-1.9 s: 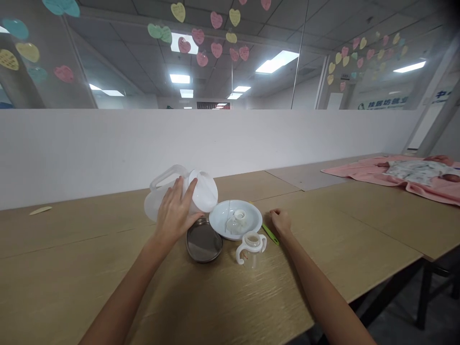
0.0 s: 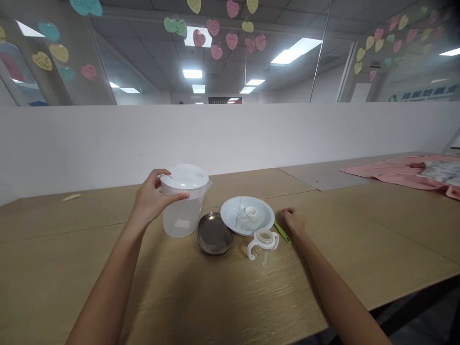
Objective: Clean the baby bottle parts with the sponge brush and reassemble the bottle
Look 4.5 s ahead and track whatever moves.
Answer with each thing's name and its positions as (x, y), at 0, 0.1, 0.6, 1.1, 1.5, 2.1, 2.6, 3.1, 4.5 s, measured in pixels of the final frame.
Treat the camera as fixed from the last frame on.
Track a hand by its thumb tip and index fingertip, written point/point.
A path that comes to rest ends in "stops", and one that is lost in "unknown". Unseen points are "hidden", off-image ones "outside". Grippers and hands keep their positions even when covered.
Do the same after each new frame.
translucent pitcher with white lid: (184, 202) (180, 204) (174, 209) stops
yellow sponge brush with green handle: (282, 231) (282, 231) (282, 231) (282, 231) (279, 223) (284, 201) (275, 207) (273, 208) (267, 207)
weighted straw with clear disc: hidden hidden hidden hidden hidden (248, 209) (244, 195) (248, 189) (206, 235)
left hand: (188, 195)/(171, 176) (186, 195)/(169, 178) (174, 194)/(154, 182) (240, 252)/(241, 224) (258, 219)/(252, 226) (247, 217)/(251, 211) (252, 201)/(238, 178) (253, 191)/(247, 180) (219, 210)/(215, 208)
right hand: (285, 212)/(282, 212) (285, 212)/(282, 212) (284, 211)/(281, 212) (276, 223)/(277, 226) (275, 222)/(276, 224) (287, 215)/(285, 214) (281, 218)/(277, 219) stops

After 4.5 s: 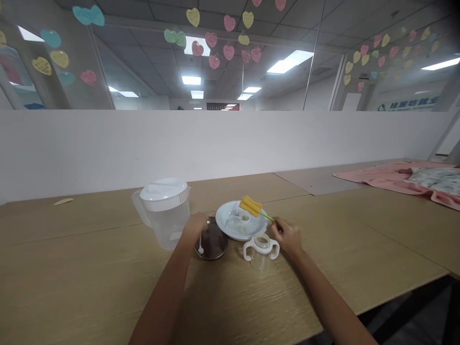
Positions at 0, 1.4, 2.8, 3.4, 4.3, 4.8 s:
yellow sponge brush with green handle: (260, 212) (264, 219) (268, 204) (268, 203) (266, 209) (266, 209)
white screw collar ring: (245, 218) (245, 218) (245, 218) hidden (207, 232) (211, 242)
weighted straw with clear disc: (201, 240) (202, 226) stops
clear dome bottle cap: hidden (245, 209) (230, 210) (209, 222) stops
left hand: (214, 215)/(211, 213) (251, 206)/(248, 200) (233, 212)/(234, 213) unknown
right hand: (274, 224)/(271, 224) (272, 226)/(266, 218) (277, 216)/(273, 210) (277, 216)/(274, 212) (277, 221)/(275, 219) (277, 221)/(276, 220)

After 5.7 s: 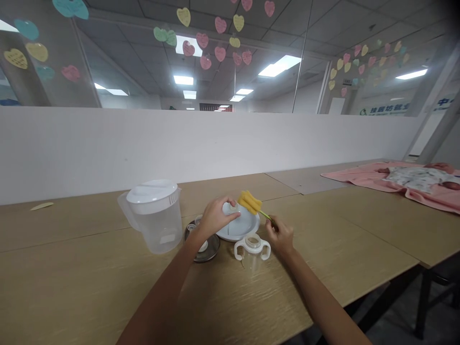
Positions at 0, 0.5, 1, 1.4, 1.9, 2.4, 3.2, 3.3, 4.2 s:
yellow sponge brush with green handle: (259, 210) (258, 209) (256, 210) (259, 210) (258, 209) (257, 210) (256, 209) (256, 210) (274, 201)
clear baby bottle with white handles: (252, 252) (252, 252) (252, 252) (252, 252) (252, 252) (252, 252) (252, 252) (252, 252) (238, 218)
clear silicone nipple: (231, 208) (231, 198) (233, 199) (211, 206) (203, 225) (201, 230) (202, 235) stops
left hand: (238, 215)/(234, 208) (236, 203)/(233, 193) (234, 204)/(231, 197) (210, 209)/(216, 197) (201, 226)/(202, 223) (200, 230)/(200, 229) (203, 227)/(202, 229) (211, 221)/(208, 225) (249, 226)/(246, 205)
right hand: (268, 222)/(266, 220) (268, 221)/(265, 218) (268, 221)/(265, 219) (269, 221)/(266, 219) (269, 221)/(266, 220) (267, 222)/(265, 220) (267, 221)/(265, 220) (266, 221)/(264, 220) (285, 216)/(277, 214)

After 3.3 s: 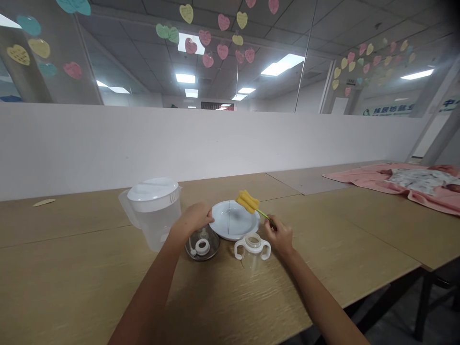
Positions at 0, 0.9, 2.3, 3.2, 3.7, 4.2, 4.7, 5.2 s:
yellow sponge brush with green handle: (257, 209) (275, 201) (250, 213) (251, 216) (277, 205) (266, 220) hidden hidden
clear baby bottle with white handles: (252, 251) (239, 217) (216, 206) (223, 209) (239, 214) (260, 259) (246, 254) (246, 254)
weighted straw with clear disc: (192, 245) (192, 245) (192, 245) (192, 245) (192, 245) (192, 245) (190, 244) (202, 218)
thin wire straw brush: (229, 218) (229, 218) (229, 218) (229, 218) (229, 218) (229, 218) (229, 218) (218, 216)
left hand: (211, 220)/(209, 224) (250, 225)/(246, 205) (224, 211)/(232, 204) (232, 217)/(242, 209) (246, 216)/(235, 183) (269, 263)/(274, 233) (206, 215)/(203, 221) unknown
right hand: (267, 221)/(265, 220) (286, 216)/(278, 214) (265, 220)/(259, 215) (261, 220)/(257, 216) (281, 215)/(279, 218) (272, 228)/(271, 227) (248, 205)/(244, 204) (234, 216)/(230, 219)

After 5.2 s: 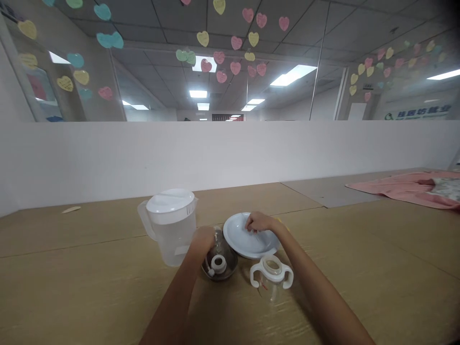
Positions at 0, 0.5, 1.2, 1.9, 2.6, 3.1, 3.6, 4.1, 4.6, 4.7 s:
weighted straw with clear disc: (220, 232) (234, 202) (248, 200) (247, 201) (248, 203) (255, 201) (249, 201) (257, 204) (235, 194) (235, 193)
thin wire straw brush: (242, 233) (294, 147) hidden (288, 175) hidden hidden hidden (282, 197) (261, 217) (258, 229)
right hand: (253, 230)/(248, 233) (256, 181)/(252, 176) (256, 189)/(252, 190) (253, 195)/(249, 196) (258, 184)/(256, 197) (254, 190)/(253, 199) (263, 184)/(252, 188) (362, 181)/(341, 170) (264, 197)/(265, 200) (263, 202)/(263, 204)

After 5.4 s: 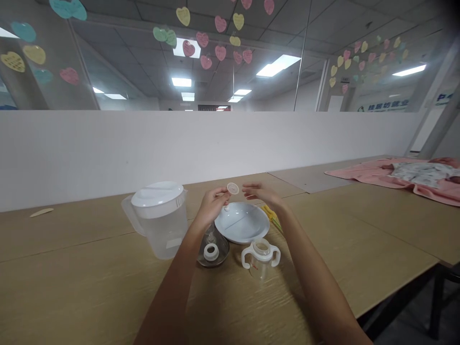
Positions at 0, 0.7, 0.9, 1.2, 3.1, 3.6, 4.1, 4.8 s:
white screw collar ring: (211, 252) (211, 252) (211, 252) (211, 252) (205, 254) (212, 238) stops
weighted straw with clear disc: (232, 191) (239, 207) (243, 218) (242, 229) (260, 240) (259, 247) stops
left hand: (233, 191)/(233, 191) (223, 218)/(222, 212) (212, 237)/(206, 232) (213, 238)/(211, 235) (209, 256)/(209, 248) (213, 243)/(212, 234) (215, 242)/(213, 236) (217, 234)/(213, 229)
right hand: (243, 190)/(243, 186) (239, 206)/(236, 204) (247, 221)/(246, 224) (249, 232)/(247, 232) (264, 246)/(263, 234) (293, 278)/(290, 277) stops

